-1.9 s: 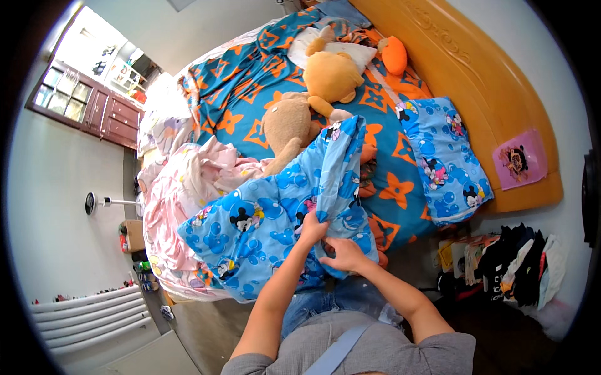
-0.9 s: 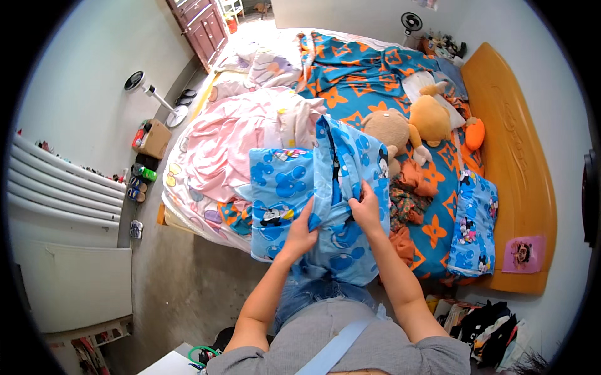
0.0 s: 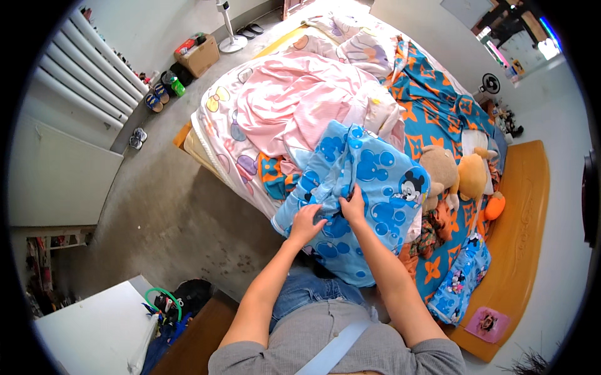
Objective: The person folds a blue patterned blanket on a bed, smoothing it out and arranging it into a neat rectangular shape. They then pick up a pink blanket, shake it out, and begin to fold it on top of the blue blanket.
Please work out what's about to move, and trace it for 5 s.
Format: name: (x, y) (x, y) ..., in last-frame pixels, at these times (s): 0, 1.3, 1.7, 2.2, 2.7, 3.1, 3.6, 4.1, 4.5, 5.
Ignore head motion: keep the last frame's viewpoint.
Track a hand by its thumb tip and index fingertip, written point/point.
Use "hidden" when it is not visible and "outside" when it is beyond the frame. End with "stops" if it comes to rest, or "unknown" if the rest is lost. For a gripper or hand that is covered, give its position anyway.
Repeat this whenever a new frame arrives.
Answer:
blue Mickey Mouse blanket: (355, 197) (345, 202) (334, 191) (337, 191) (339, 191) (336, 194) (336, 191) (340, 195) (347, 191) (343, 194)
left hand: (326, 221)/(321, 205) (308, 221)/(307, 213) (275, 200)/(273, 192) (301, 197)/(285, 180) (318, 203)/(305, 182) (315, 202)/(299, 180) (312, 206)/(301, 182) (344, 247)/(342, 215) (346, 238)/(340, 208) (343, 240)/(339, 210)
right hand: (340, 199)/(351, 183) (391, 168)/(397, 148) (388, 143)/(389, 133) (363, 148)/(365, 136) (344, 164)/(343, 143) (343, 163)/(340, 144) (366, 171)/(364, 152) (395, 171)/(401, 171) (410, 161)/(418, 156) (395, 180)/(406, 159)

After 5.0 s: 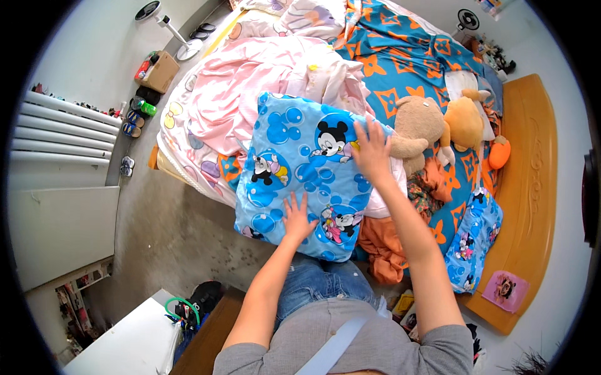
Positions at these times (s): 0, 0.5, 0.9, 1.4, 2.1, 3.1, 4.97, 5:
blue Mickey Mouse blanket: (306, 175) (310, 176) (310, 176) (310, 176) (312, 173) (313, 176) (323, 186) (326, 186)
left hand: (317, 224)/(305, 193) (304, 236)/(305, 206) (294, 236)/(300, 209) (292, 247)/(288, 221) (281, 192)/(263, 164) (277, 186)/(261, 160) (273, 195)/(271, 171) (275, 195)/(274, 171)
right hand: (353, 150)/(358, 123) (324, 234)/(325, 212) (319, 252)/(318, 231) (323, 261)/(321, 241) (332, 213)/(348, 189) (333, 142)/(348, 120) (359, 159)/(367, 156) (364, 161)/(372, 158)

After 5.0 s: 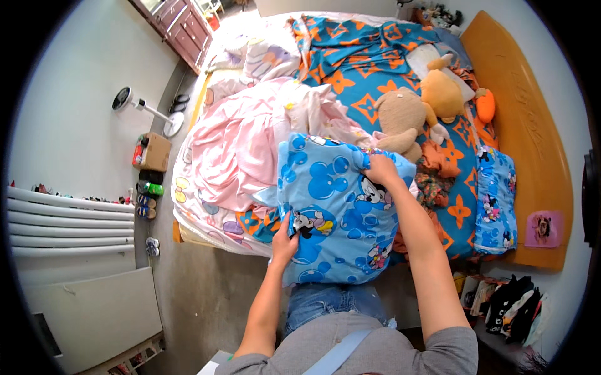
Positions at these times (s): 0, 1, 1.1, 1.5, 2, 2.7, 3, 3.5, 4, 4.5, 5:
blue Mickey Mouse blanket: (340, 208) (404, 228) (405, 231) (393, 222) (389, 218) (405, 219) (445, 213) (516, 213) (530, 196) (498, 198) (504, 200)
left hand: (297, 233)/(289, 212) (394, 239)/(421, 228) (394, 242)/(421, 232) (393, 238)/(418, 229) (367, 234)/(389, 192) (380, 213)/(389, 207) (436, 196)/(449, 192) (522, 186)/(528, 189) (545, 171)/(553, 174) (481, 194)/(468, 188) (490, 196)/(475, 178)
right hand: (363, 173)/(370, 167) (440, 257)/(460, 229) (434, 249)/(439, 230) (430, 219)/(426, 196) (428, 222)/(427, 216) (441, 229)/(441, 225) (473, 233)/(476, 230) (523, 241)/(526, 238) (538, 217)/(539, 216) (521, 217)/(523, 215) (524, 187)/(533, 186)

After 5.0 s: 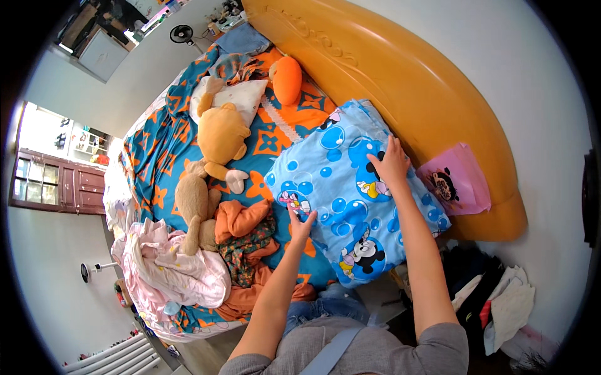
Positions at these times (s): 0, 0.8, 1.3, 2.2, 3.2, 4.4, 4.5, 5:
left hand: (315, 212)/(288, 203) (313, 207)/(294, 206) (301, 212)/(294, 210) (353, 229)/(339, 196) (367, 158)/(374, 129) (326, 257)/(326, 235) (319, 266)/(317, 245) (274, 294)/(261, 278)
right hand: (371, 156)/(392, 137) (389, 149)/(397, 147) (375, 153)/(381, 150) (375, 190)/(383, 167) (393, 214)/(407, 195) (343, 246)/(352, 216) (341, 245)/(348, 217) (328, 245)/(337, 218)

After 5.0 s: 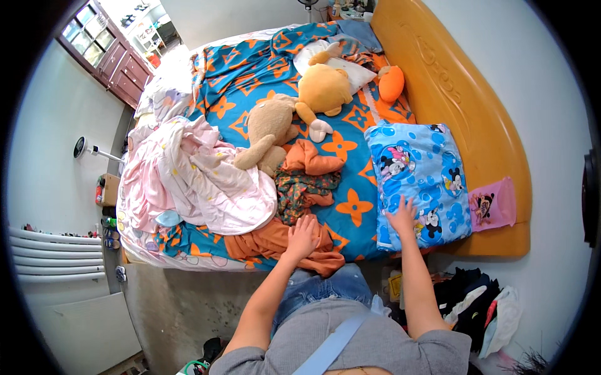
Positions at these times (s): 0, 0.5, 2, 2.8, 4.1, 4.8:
left hand: (318, 240)/(313, 220) (311, 243)/(305, 224) (398, 237)/(401, 218) (401, 206)/(404, 188) (330, 205)/(322, 200) (238, 218)/(238, 213)
right hand: (387, 215)/(403, 197) (350, 247)/(366, 228) (376, 250)/(380, 249) (408, 239)/(426, 231) (376, 223)/(395, 209) (279, 223)/(298, 205)

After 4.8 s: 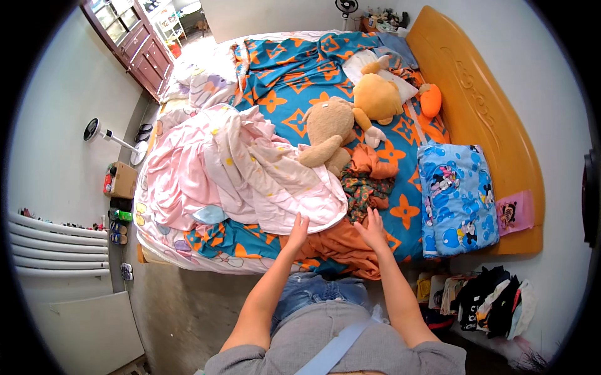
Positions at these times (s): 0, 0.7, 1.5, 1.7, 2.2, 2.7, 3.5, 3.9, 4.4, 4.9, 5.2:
left hand: (306, 216)/(300, 212) (304, 240)/(291, 235) (306, 249)/(288, 230) (300, 246)/(288, 225) (288, 241)/(281, 223) (274, 264)/(276, 260) (272, 249)/(273, 239) (283, 246)/(287, 236) (327, 239)/(324, 232) (293, 227)/(283, 227) (292, 230)/(288, 233)
right hand: (354, 224)/(370, 207) (334, 242)/(331, 230) (328, 234)/(325, 237) (334, 238)/(330, 239) (338, 253)/(332, 255) (338, 255)/(332, 257) (346, 246)/(342, 248) (337, 255)/(328, 238) (329, 241)/(322, 233) (341, 226)/(336, 222) (334, 233)/(329, 230)

